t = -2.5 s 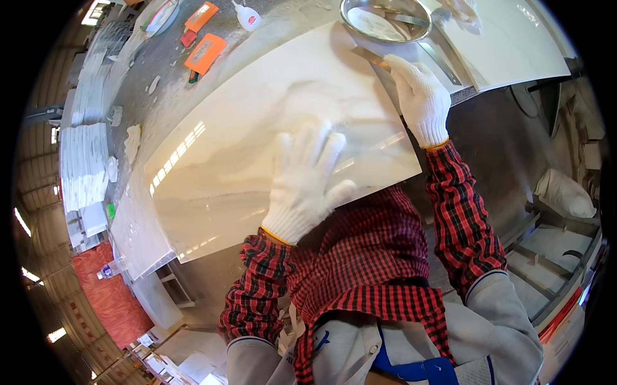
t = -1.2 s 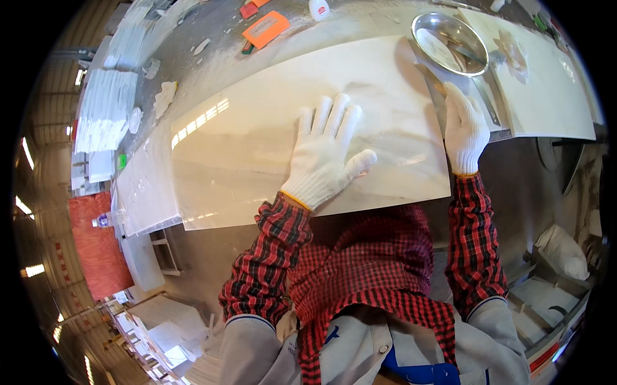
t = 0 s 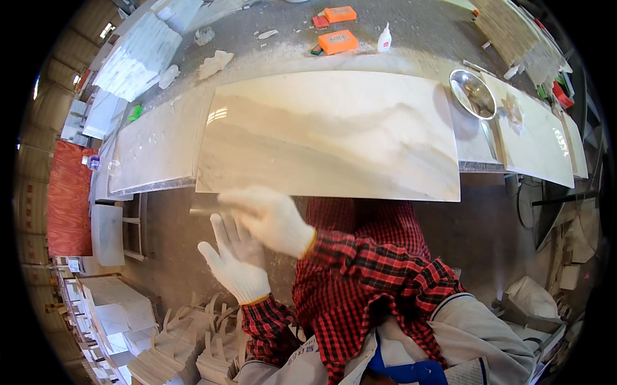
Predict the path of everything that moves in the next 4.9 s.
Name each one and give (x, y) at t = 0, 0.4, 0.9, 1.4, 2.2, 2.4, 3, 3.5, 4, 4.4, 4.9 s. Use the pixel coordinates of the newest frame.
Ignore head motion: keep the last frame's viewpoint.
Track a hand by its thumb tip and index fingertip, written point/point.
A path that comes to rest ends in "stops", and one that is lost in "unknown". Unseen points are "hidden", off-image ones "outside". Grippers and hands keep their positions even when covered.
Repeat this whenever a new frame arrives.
flat metal scraper blade: (208, 204) (258, 165) (254, 225) (392, 171) (443, 153) (440, 157) (429, 152) (435, 154) (420, 148) (431, 152) (427, 153)
left hand: (201, 243)/(217, 215) (237, 229)/(256, 199) (255, 218)/(255, 203) (355, 201)/(357, 178) (354, 193)/(349, 163) (362, 208)/(358, 170) (366, 211)/(356, 171) stops
right hand: (238, 210)/(225, 195) (276, 181)/(271, 163) (275, 230)/(269, 209) (402, 189)/(399, 182) (451, 166)/(452, 161) (446, 171)/(448, 159) (433, 169)/(435, 153) (438, 166)/(438, 152) (419, 167)/(423, 146) (434, 167)/(438, 149) (431, 168)/(433, 150)

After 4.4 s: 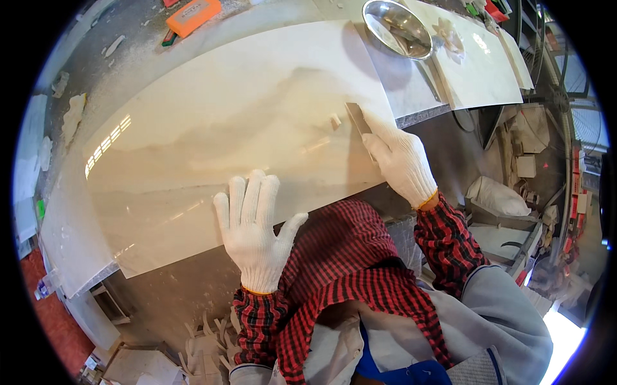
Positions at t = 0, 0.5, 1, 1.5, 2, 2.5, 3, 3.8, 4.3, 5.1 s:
flat metal scraper blade: (359, 119) (353, 122) (354, 126) (335, 125) (300, 113) (295, 114) (288, 111) (394, 157) (354, 123) (309, 125)
left hand: (300, 216)/(271, 180) (301, 221)/(273, 184) (298, 219)/(275, 182) (301, 220)/(275, 187) (300, 223)/(280, 188) (300, 222)/(278, 186) (298, 218)/(278, 187) (246, 170)/(245, 161) (260, 196)/(260, 181) (222, 212)/(221, 198)
right hand: (368, 138)/(366, 111) (363, 141)/(360, 115) (360, 142)/(355, 118) (339, 143)/(339, 118) (312, 133)/(311, 113) (304, 134)/(302, 112) (302, 130)/(300, 108) (396, 181)/(402, 153) (364, 142)/(363, 119) (320, 146)/(319, 122)

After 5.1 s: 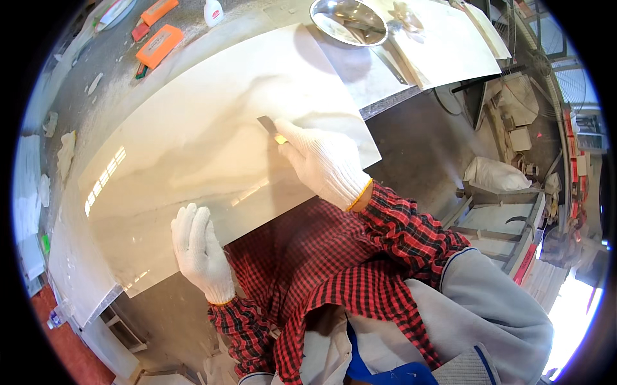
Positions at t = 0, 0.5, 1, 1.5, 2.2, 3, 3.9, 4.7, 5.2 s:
flat metal scraper blade: (272, 130) (318, 126) (315, 125) (314, 129) (310, 132) (308, 133) (307, 133) (324, 159) (324, 152)
left hand: (205, 224)/(201, 211) (181, 224)/(190, 207) (95, 250)/(80, 240) (95, 266)/(82, 257) (105, 245)/(91, 240) (132, 241)/(119, 231) (219, 231)/(163, 216) (186, 188)/(146, 161) (269, 134)/(247, 92)
right hand: (286, 148)/(282, 125) (331, 147)/(325, 123) (328, 144)/(323, 120) (327, 147)/(320, 122) (325, 151)/(317, 126) (324, 150)/(317, 127) (322, 150)/(316, 127) (346, 173)/(338, 148) (347, 168)/(342, 143)

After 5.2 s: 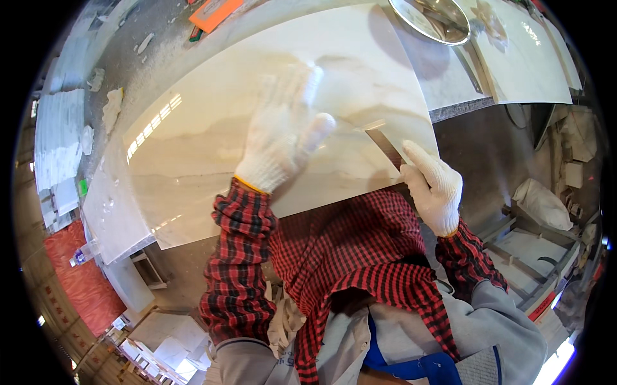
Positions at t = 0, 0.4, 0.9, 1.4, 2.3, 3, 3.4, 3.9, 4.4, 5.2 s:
flat metal scraper blade: (386, 147) (401, 151) (405, 156) (402, 160) (389, 135) (343, 126) (348, 128) (368, 113) (359, 114) (416, 81)
left hand: (331, 118)/(313, 69) (230, 131)/(226, 100) (272, 83)/(266, 52) (238, 128)/(243, 95) (250, 114)/(257, 86) (293, 114)/(302, 88) (268, 136)/(277, 106) (247, 156)/(258, 121) (245, 153)/(257, 120) (178, 139)/(189, 113)
right hand: (405, 168)/(405, 143) (416, 177)/(419, 151) (421, 181)/(423, 156) (417, 184)/(416, 160) (413, 163)/(407, 139) (379, 145)/(365, 128) (380, 148)/(368, 129) (405, 144)/(391, 116) (391, 145)/(385, 128) (428, 106)/(426, 82)

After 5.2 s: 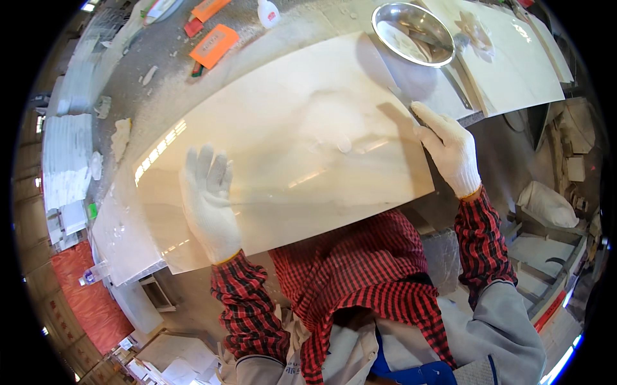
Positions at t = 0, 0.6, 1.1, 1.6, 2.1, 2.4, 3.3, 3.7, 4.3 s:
flat metal scraper blade: (407, 106) (395, 80) (398, 72) stops
small white glue bottle with red label: (268, 13) (268, 13) (264, 14) (264, 75) (334, 190) (339, 185) (335, 184) (335, 186) (274, 90)
left hand: (187, 174)/(196, 148) (259, 34)/(233, 26) (275, 18)/(256, 19) (264, 87)/(260, 81) (327, 199)/(319, 199) (327, 193)/(321, 196) (323, 192)/(319, 195) (323, 192)/(318, 194) (261, 100)/(263, 93)
right hand: (420, 129)/(417, 106) (407, 97)/(406, 80) stops

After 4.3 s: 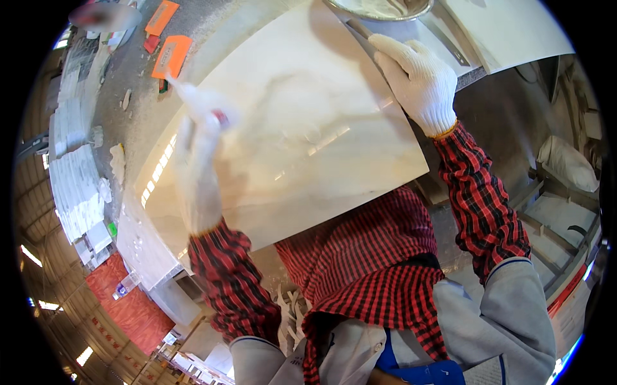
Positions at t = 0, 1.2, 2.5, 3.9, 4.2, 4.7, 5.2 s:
flat metal scraper blade: (362, 30) (361, 33) (359, 33) (406, 76) (372, 113) (312, 226) (332, 193)
small white glue bottle with red label: (207, 106) (206, 17) stops
left hand: (208, 112)/(216, 100) (251, 150)/(218, 114) (265, 154)/(264, 108) (291, 142)/(251, 113) (278, 167)/(241, 138) (290, 214)/(293, 198) (305, 219)/(293, 198)
right hand: (379, 56)/(374, 41) (381, 55)/(375, 41) (379, 55)/(373, 41) (427, 100)/(425, 83) (402, 139)/(398, 118) (332, 236)/(315, 207) (357, 205)/(348, 186)

